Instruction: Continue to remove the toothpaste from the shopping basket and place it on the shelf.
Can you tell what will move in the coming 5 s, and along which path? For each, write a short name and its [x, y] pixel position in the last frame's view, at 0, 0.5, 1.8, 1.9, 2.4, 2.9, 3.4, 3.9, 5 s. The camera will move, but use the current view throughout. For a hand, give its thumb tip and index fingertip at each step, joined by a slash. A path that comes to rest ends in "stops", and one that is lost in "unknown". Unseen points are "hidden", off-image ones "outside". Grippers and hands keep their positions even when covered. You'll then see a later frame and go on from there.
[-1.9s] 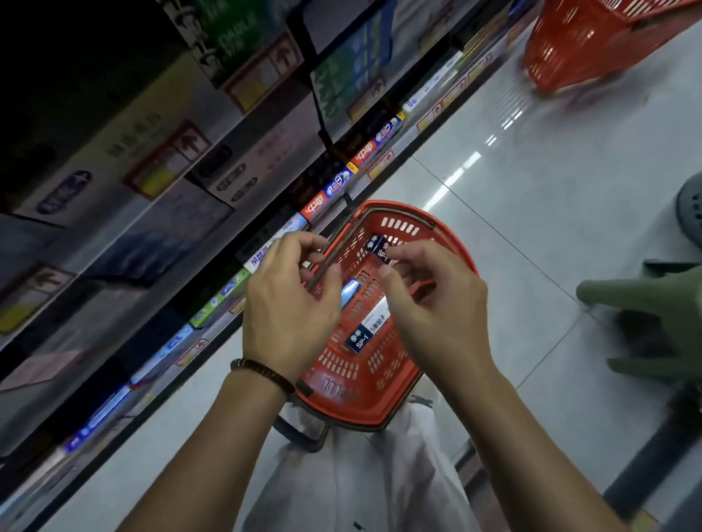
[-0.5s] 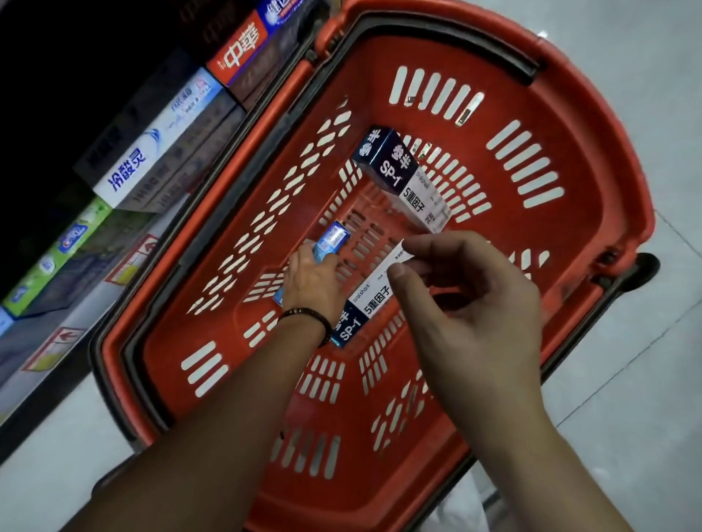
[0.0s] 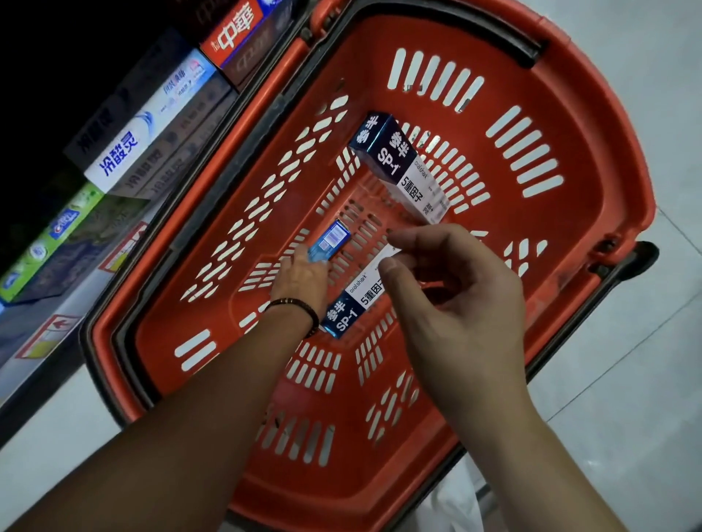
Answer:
blue toothpaste box: [316, 256] [321, 231] hidden hidden hidden hidden hidden hidden hidden
left hand: [323, 284]/[323, 265] [323, 269]/[337, 244] unknown
right hand: [383, 263]/[390, 247] [398, 265]/[399, 250] unknown

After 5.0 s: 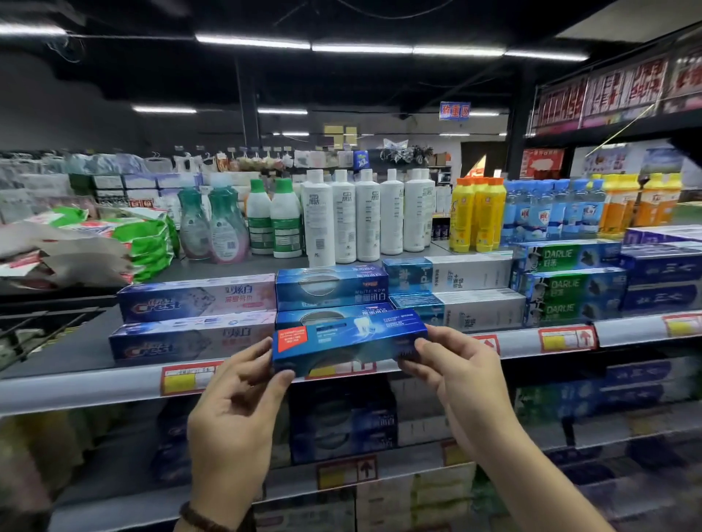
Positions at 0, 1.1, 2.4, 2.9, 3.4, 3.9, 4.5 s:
blue toothpaste box: [348, 338] [333, 291] stops
left hand: [286, 380]/[276, 355] [275, 317]/[263, 288] [283, 321]/[274, 292] [284, 317]/[271, 290] [309, 319]/[297, 314] [404, 365]/[398, 364] [529, 463]/[523, 463]
right hand: [420, 345]/[412, 335] [396, 299]/[396, 277] [389, 310]/[391, 282] [388, 310]/[394, 282] [419, 327]/[418, 316] [467, 374]/[466, 370] [575, 483]/[574, 476]

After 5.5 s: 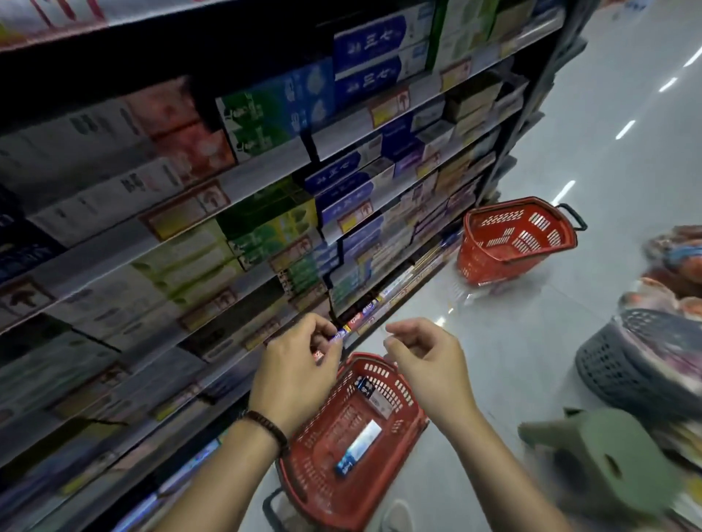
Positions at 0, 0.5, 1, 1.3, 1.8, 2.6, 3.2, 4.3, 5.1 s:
navy and white SP-1 toothpaste box: [374, 397] [374, 397] [374, 397] [374, 397] [374, 397] [377, 400] [371, 402] [364, 374] [368, 331]
left hand: [339, 339]/[333, 339] [364, 382]/[362, 375] [364, 405]/[369, 404] [368, 408]/[371, 404] [368, 403]/[366, 382] [366, 399]/[369, 384] [362, 397]/[367, 393] [333, 368]/[341, 363] [305, 323]/[317, 315]
right hand: [388, 339]/[387, 330] [403, 385]/[404, 380] [400, 407]/[401, 401] [392, 406]/[394, 400] [387, 412]/[392, 405] [398, 418]/[400, 414] [392, 418]/[395, 415] [397, 398]/[400, 388] [418, 359]/[427, 309]

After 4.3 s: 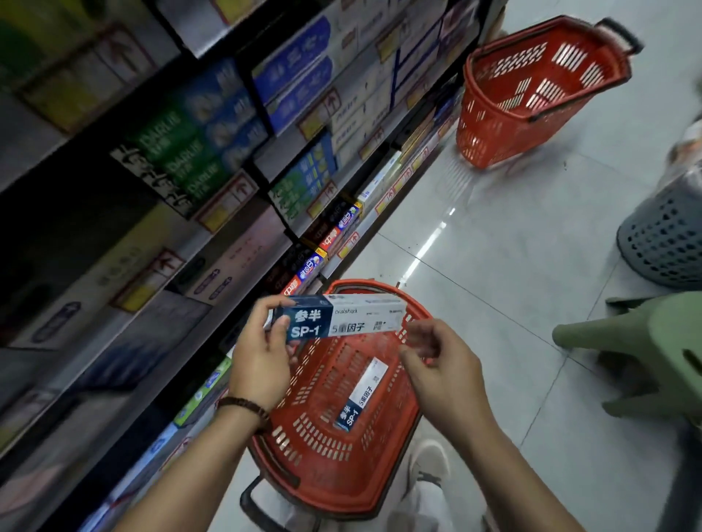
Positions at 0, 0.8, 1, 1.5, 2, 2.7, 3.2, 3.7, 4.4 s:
left hand: [283, 316]/[295, 306] outside unknown
right hand: [403, 346]/[405, 328] [454, 272]/[473, 81] [470, 182]/outside unknown

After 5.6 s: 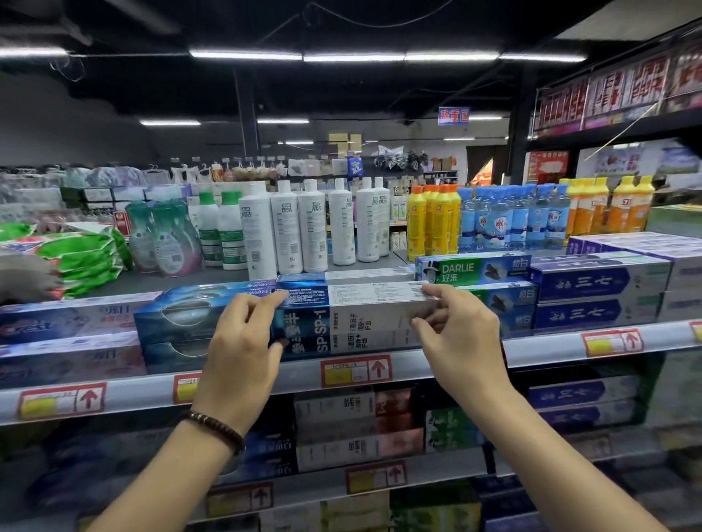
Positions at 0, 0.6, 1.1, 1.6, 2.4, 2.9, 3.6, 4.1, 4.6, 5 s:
navy and white SP-1 toothpaste box: [353, 306] [351, 301] [345, 296] [344, 293] [344, 288] [343, 288] [343, 289] [343, 289] [343, 289] hidden
left hand: [274, 351]/[281, 293] [277, 340]/[274, 292] [289, 321]/[280, 288] [293, 316]/[283, 289] [302, 296]/[289, 274] [298, 302]/[287, 274] [306, 377]/[303, 358] [302, 458]/[300, 436] outside outside
right hand: [416, 317]/[423, 283] [414, 311]/[417, 279] [414, 311]/[417, 284] [420, 308]/[415, 291] [416, 321]/[411, 303] [410, 311]/[409, 293] [390, 359]/[393, 347] [373, 447]/[376, 444] outside outside

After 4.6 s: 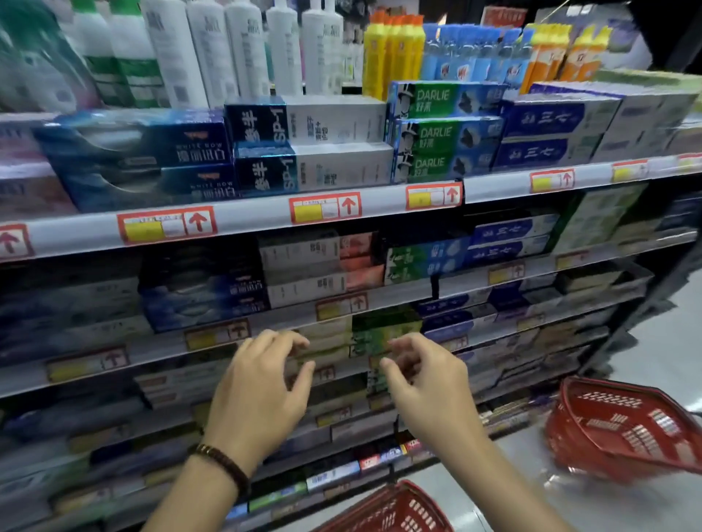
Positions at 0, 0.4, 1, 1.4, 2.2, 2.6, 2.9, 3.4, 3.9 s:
left hand: [313, 362]/[311, 347] [344, 420]/[339, 407] [362, 525]/[364, 513] outside outside outside outside outside outside
right hand: [385, 355]/[389, 350] [413, 408]/[416, 402] [415, 516]/[416, 508] outside outside outside outside outside outside

